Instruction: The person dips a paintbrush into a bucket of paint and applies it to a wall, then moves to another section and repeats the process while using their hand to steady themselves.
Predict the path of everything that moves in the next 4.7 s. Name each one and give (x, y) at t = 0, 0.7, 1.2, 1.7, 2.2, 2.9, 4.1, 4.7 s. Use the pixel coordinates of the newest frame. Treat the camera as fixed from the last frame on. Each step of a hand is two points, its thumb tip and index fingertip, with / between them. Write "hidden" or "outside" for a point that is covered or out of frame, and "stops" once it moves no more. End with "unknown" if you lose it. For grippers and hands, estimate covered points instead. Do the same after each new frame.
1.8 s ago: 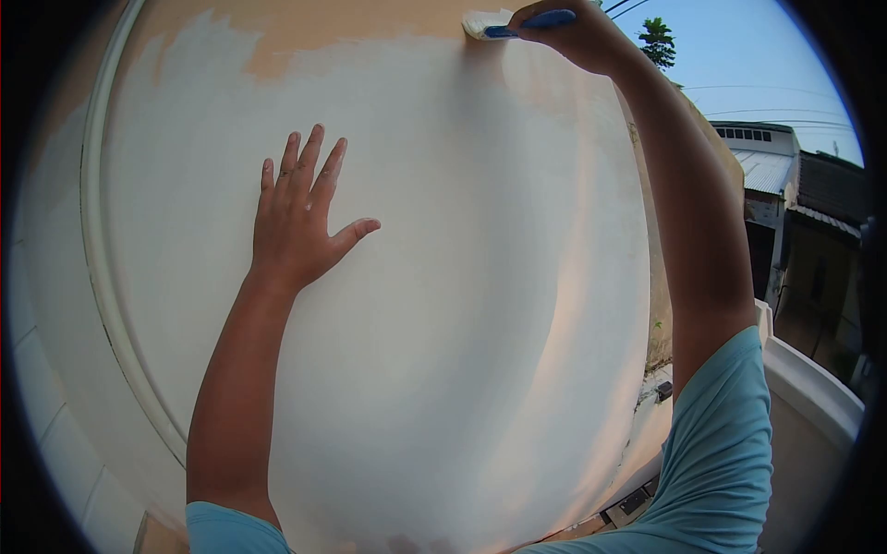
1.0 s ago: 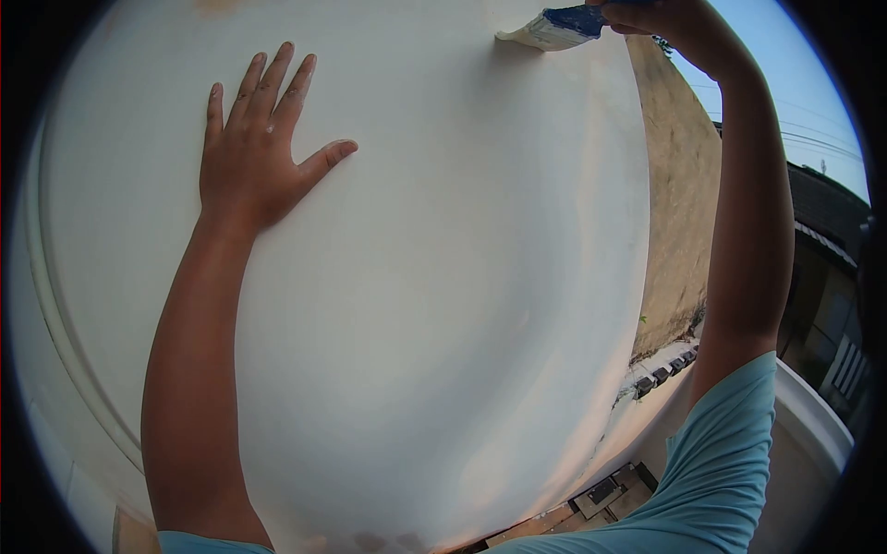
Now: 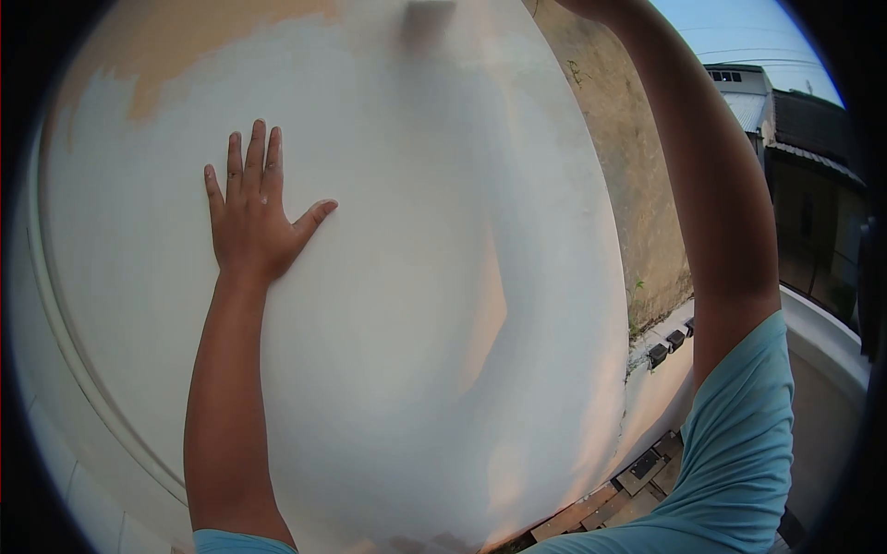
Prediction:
blue-handled paintbrush: hidden hidden (655, 337) (658, 497) outside outside (652, 494) outside
left hand: (312, 194)/(261, 129) (318, 193)/(271, 129) (310, 190)/(271, 131) (311, 204)/(260, 148) (379, 400)/(338, 346) (379, 454)/(378, 429) (544, 410)/(567, 382) outside
right hand: outside outside (667, 362)/(673, 355) (658, 512)/(661, 504) outside outside (652, 506)/(655, 497) outside

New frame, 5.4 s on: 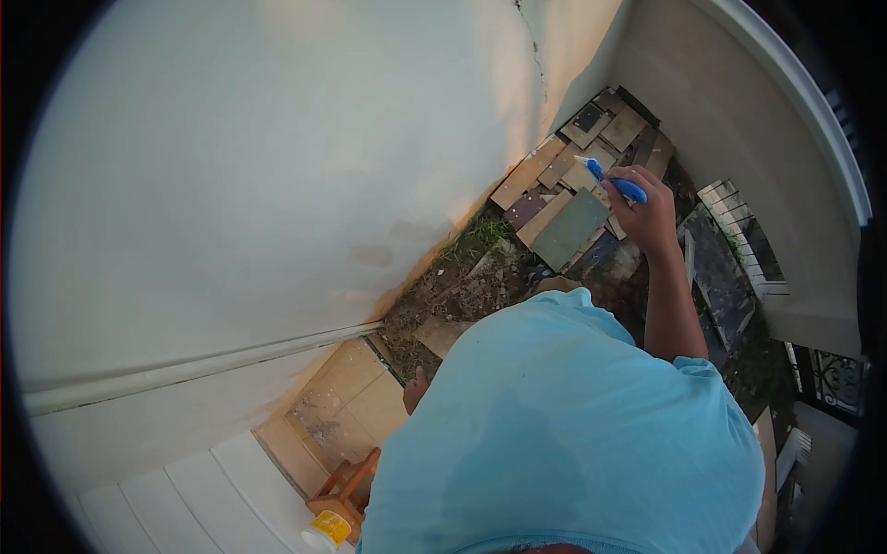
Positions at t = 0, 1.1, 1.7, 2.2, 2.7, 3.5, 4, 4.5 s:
blue-handled paintbrush: (601, 173) (633, 146) (571, 62) hidden hidden outside (543, 98) (391, 269)
left hand: (419, 370)/(420, 394) (229, 43)/(157, 43) unknown
right hand: (609, 184)/(611, 175) (635, 153)/(637, 145) (579, 70)/(580, 62) unknown

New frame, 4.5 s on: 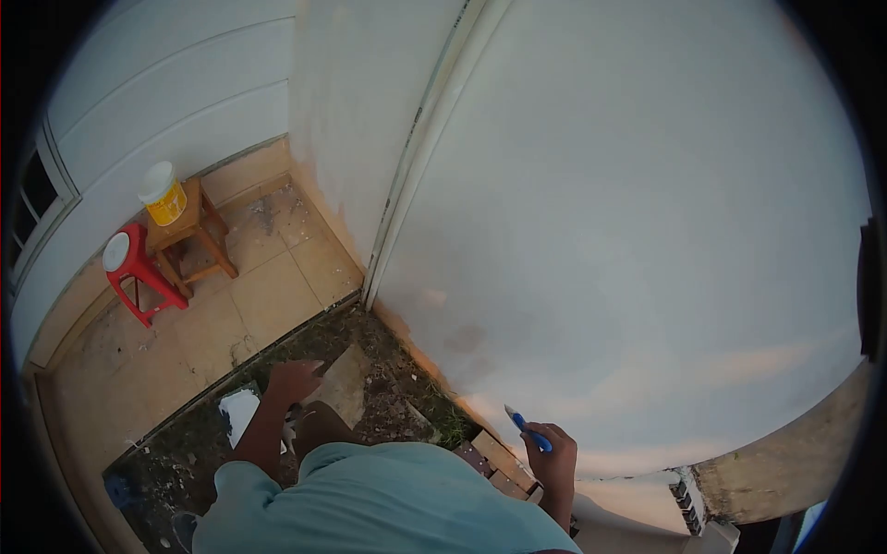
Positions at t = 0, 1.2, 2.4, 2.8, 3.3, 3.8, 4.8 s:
blue-handled paintbrush: (523, 425) (283, 111) (156, 151) (154, 173) (161, 152) (156, 165) (163, 163)
left hand: (323, 384)/(321, 363) (185, 266)/(181, 270) (114, 228)/(113, 233) (123, 219)/(121, 224) (116, 208)/(114, 210) (110, 223)/(108, 225) (112, 226)/(110, 229)
right hand: (526, 435)/(531, 427) (287, 112)/(289, 110) (157, 145)/(159, 145) (153, 172)/(155, 171) (163, 144)/(164, 145) (162, 162)/(159, 163) (168, 159)/(165, 162)

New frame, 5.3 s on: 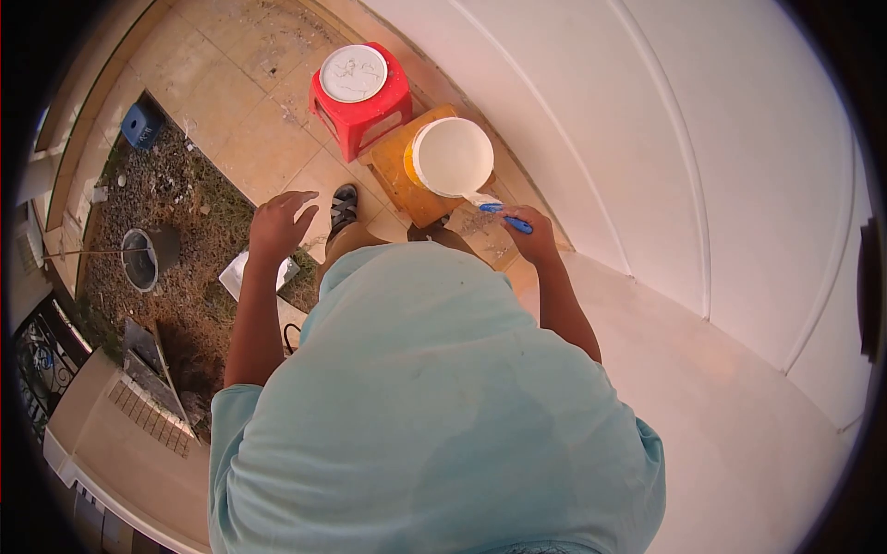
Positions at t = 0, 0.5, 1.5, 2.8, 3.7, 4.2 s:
blue-handled paintbrush: (492, 209) (503, 180) (509, 215) (463, 157) (494, 184) (485, 178)
left hand: (314, 209)/(314, 194) (308, 207)/(307, 193) (304, 190)/(306, 175) (274, 252)/(270, 239) (284, 222)/(280, 209) (293, 250)/(287, 236)
right hand: (506, 221)/(505, 214) (519, 185)/(522, 182) (523, 221)/(526, 221) (466, 160)/(470, 155) (511, 187)/(512, 185) (507, 181)/(504, 177)

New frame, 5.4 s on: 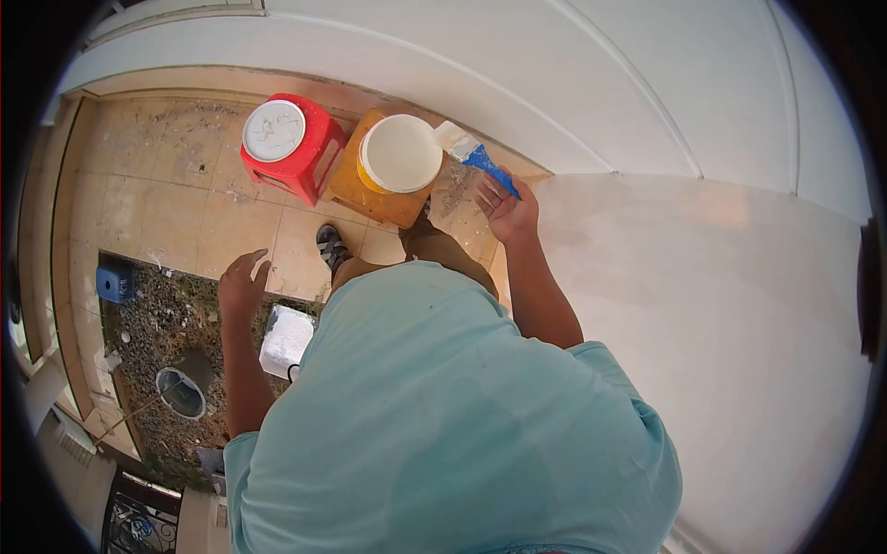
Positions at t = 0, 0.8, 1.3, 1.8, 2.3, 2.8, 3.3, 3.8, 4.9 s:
blue-handled paintbrush: (478, 158) (697, 427) (585, 534) outside outside outside outside outside outside
left hand: (266, 262)/(262, 250) (371, 222)/(368, 205) (504, 256)/(510, 243) (521, 326)/(526, 318) (538, 400)/(545, 394) (590, 381)/(597, 364) (555, 455)/(556, 447) (576, 545)/(592, 550) outside
right hand: (517, 176)/(500, 169) (671, 470)/(681, 451) (571, 541)/(567, 544) outside outside outside outside outside outside

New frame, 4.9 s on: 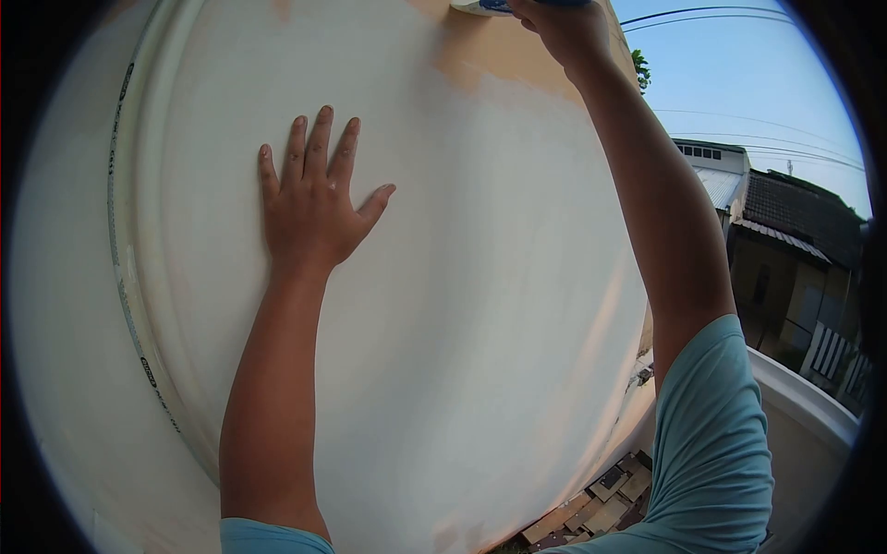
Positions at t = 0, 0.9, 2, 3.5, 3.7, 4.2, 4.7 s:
blue-handled paintbrush: (499, 6) outside outside (486, 113) (519, 35) (543, 80) (529, 29)
left hand: (380, 184)/(354, 121) (372, 179)/(348, 124) (367, 177)/(348, 124) (361, 171)/(331, 120) stops
right hand: (515, 6)/(524, 8) outside outside (496, 103)/(496, 91) (531, 22)/(529, 19) (556, 68)/(552, 62) (544, 28)/(551, 26)

